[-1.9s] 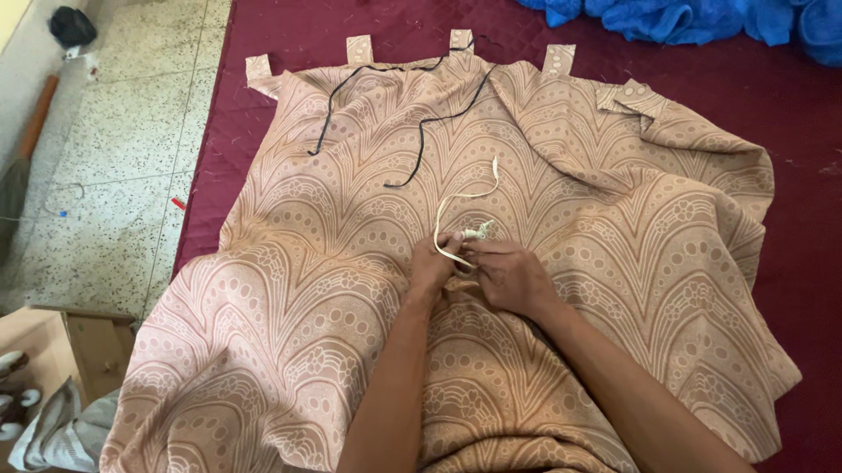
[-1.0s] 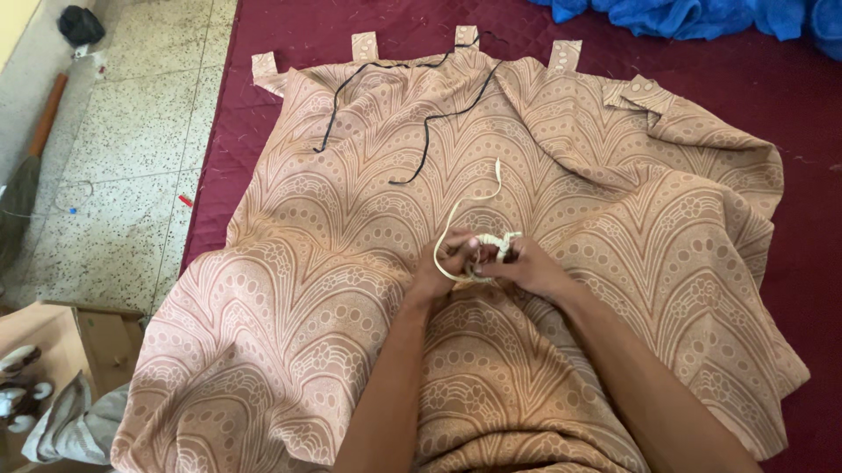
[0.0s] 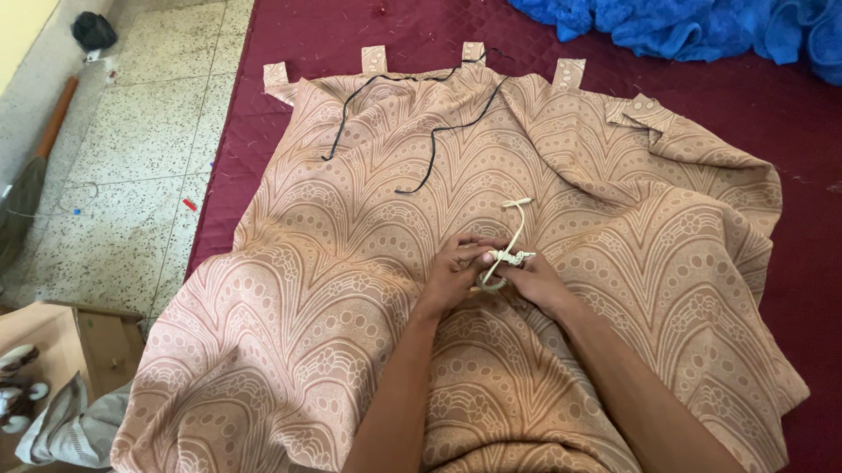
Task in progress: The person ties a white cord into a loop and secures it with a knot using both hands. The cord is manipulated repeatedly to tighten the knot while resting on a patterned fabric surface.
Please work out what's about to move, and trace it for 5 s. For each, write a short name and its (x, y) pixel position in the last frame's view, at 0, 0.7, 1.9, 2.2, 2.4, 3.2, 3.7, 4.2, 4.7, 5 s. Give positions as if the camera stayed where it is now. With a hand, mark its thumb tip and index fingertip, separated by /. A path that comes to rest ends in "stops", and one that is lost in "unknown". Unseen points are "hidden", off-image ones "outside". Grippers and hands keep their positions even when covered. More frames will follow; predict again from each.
white cord wound on a ring: (504, 258) (483, 244) (477, 244) (480, 248) (485, 252) (478, 240) (497, 261) (501, 265) (505, 275) (502, 277)
left hand: (492, 257)/(496, 243) (466, 243)/(477, 242) (455, 239)/(471, 244) (458, 243)/(473, 244) (464, 246)/(478, 247) (453, 242)/(465, 245) (475, 257)/(482, 245) (486, 263)/(488, 260) (496, 278)/(496, 280) (494, 275)/(492, 278)
right hand: (490, 264)/(479, 243) (485, 275)/(494, 231) (487, 300)/(472, 294) (469, 293)/(469, 266) (474, 293)/(472, 285) (506, 230)/(490, 243) (484, 229)/(482, 241) (501, 207)/(493, 215) (489, 214)/(477, 223) (480, 208)/(468, 219)

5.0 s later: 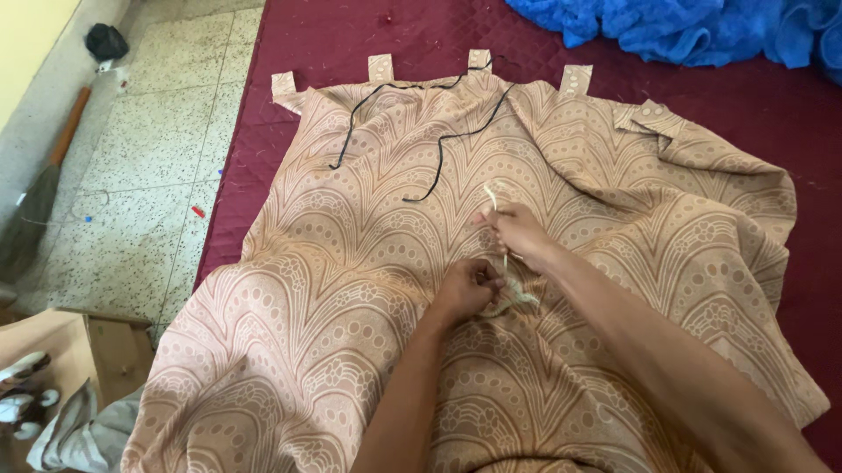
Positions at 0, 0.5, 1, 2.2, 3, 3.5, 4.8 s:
white cord wound on a ring: (510, 284) (485, 257) (486, 249) (495, 260) (499, 271) (503, 273) (506, 272)
left hand: (503, 281)/(500, 285) (471, 254)/(477, 254) (461, 244)/(468, 244) (474, 253)/(485, 254) (480, 259)/(489, 256) (483, 263)/(492, 256) (497, 273)/(503, 261)
right hand: (489, 214)/(477, 224) (519, 248)/(503, 263) (521, 283)/(513, 299) (494, 260)/(486, 260) (498, 265)/(482, 257) (491, 261)/(482, 266) (506, 208)/(501, 208)

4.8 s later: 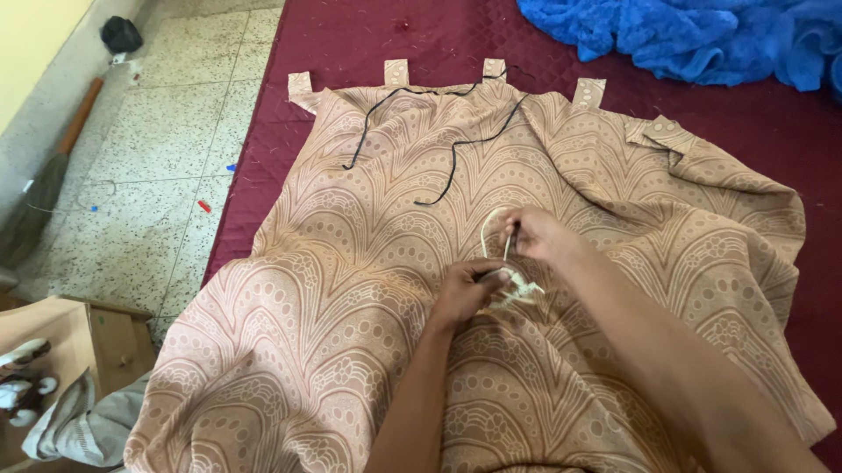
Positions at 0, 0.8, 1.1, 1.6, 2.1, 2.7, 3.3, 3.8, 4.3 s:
white cord wound on a ring: (514, 279) (513, 276) (518, 278) (524, 278) (522, 277) (519, 276) (517, 269) (506, 262) (503, 260)
left hand: (507, 279)/(512, 267) (502, 275)/(505, 267) (507, 276)/(512, 266) (513, 281)/(502, 271) (516, 285)/(518, 288) (503, 287)/(510, 278) (509, 277)/(510, 262) (488, 270)/(486, 264) (485, 261)/(492, 266)
right hand: (514, 215)/(510, 215) (529, 228)/(551, 245) (505, 256)/(500, 282) (522, 262)/(509, 269) (524, 261)/(510, 261) (526, 264)/(514, 256) (521, 266)/(510, 261) (514, 267)/(501, 268) (511, 269)/(496, 272)

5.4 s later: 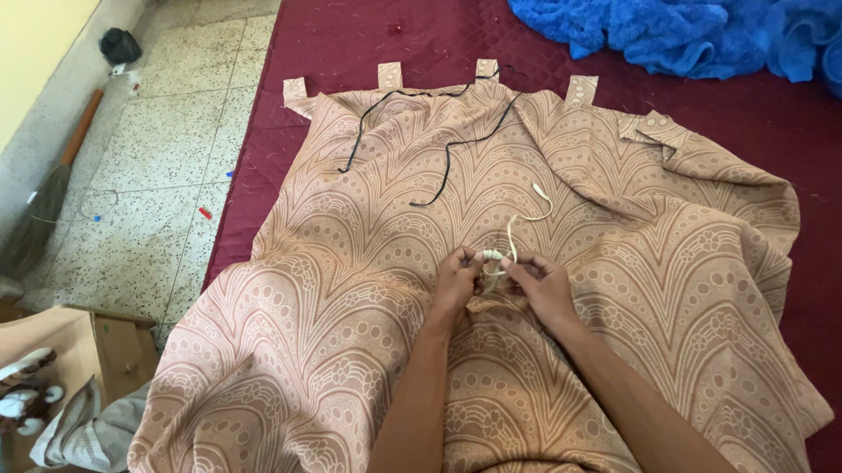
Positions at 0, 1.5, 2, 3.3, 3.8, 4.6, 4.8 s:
white cord wound on a ring: (501, 258) (516, 279) (514, 292) (507, 283) (522, 307) (510, 302) (504, 298)
left hand: (483, 253)/(483, 263) (509, 286)/(512, 276) (509, 288)/(510, 290) (501, 279)/(506, 276) (509, 297)/(514, 294) (496, 289)/(501, 294) (491, 285)/(500, 285)
right hand: (508, 265)/(508, 263) (510, 263)/(504, 267) (519, 297)/(502, 283) (511, 279)/(499, 263) (516, 299)/(504, 297) (502, 280)/(502, 284) (504, 253)/(518, 260)

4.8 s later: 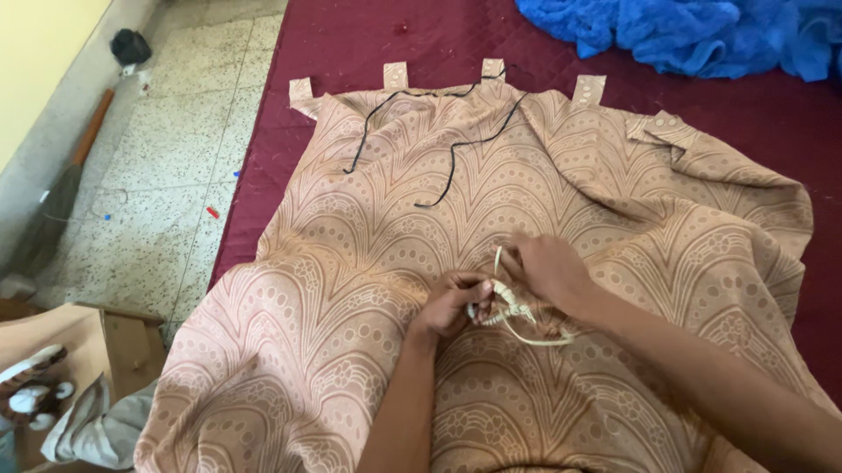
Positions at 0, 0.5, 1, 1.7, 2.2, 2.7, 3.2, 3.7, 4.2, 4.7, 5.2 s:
white cord wound on a ring: (509, 300) (514, 298) (518, 300) (532, 200) (509, 208) (507, 207) (505, 153) (494, 152) stops
left hand: (496, 287)/(505, 287) (500, 292)/(508, 293) (508, 288)/(514, 291) (521, 188)/(527, 189) (499, 200)/(504, 201) (500, 203)/(503, 204) (500, 152)/(504, 149) (486, 150)/(491, 146) (490, 149)/(484, 136) (488, 159)/(493, 156) (483, 162)/(491, 154)
right hand: (509, 254)/(524, 261) (527, 247)/(507, 229) (510, 274)/(496, 291) (530, 180)/(513, 193) (516, 197)/(504, 203) (512, 198)/(506, 199) (511, 141)/(506, 141) (499, 138)/(497, 136) stops

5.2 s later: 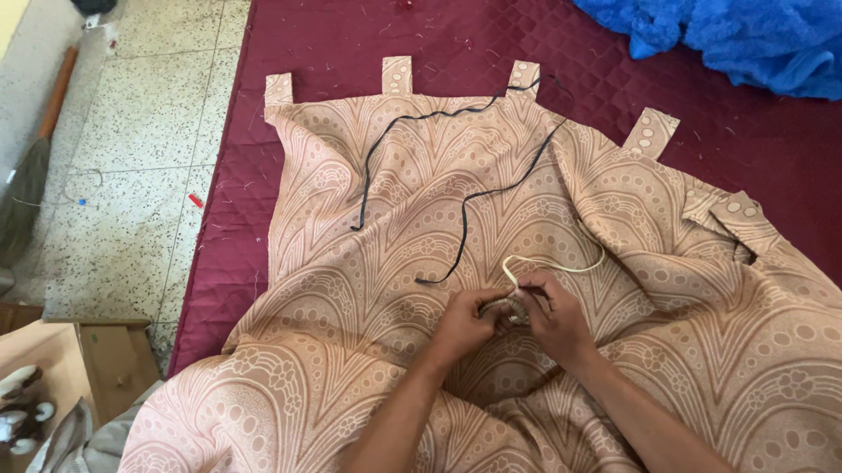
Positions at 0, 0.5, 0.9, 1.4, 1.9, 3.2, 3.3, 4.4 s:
white cord wound on a ring: (514, 294) (487, 299) (499, 312) (493, 303) (510, 324) stops
left hand: (504, 308)/(515, 294) (492, 301)/(503, 289) (484, 288)/(494, 288) (484, 295)/(491, 290) (499, 312)/(508, 303) (497, 310)/(501, 298) (495, 308)/(500, 299) (506, 322)/(502, 315)
right hand: (520, 293)/(522, 282) (503, 315)/(498, 307) (490, 333)/(487, 317) (510, 322)/(510, 324) (517, 308)/(506, 299) (509, 320)/(500, 310) (509, 323)/(499, 311) (513, 307)/(511, 293)

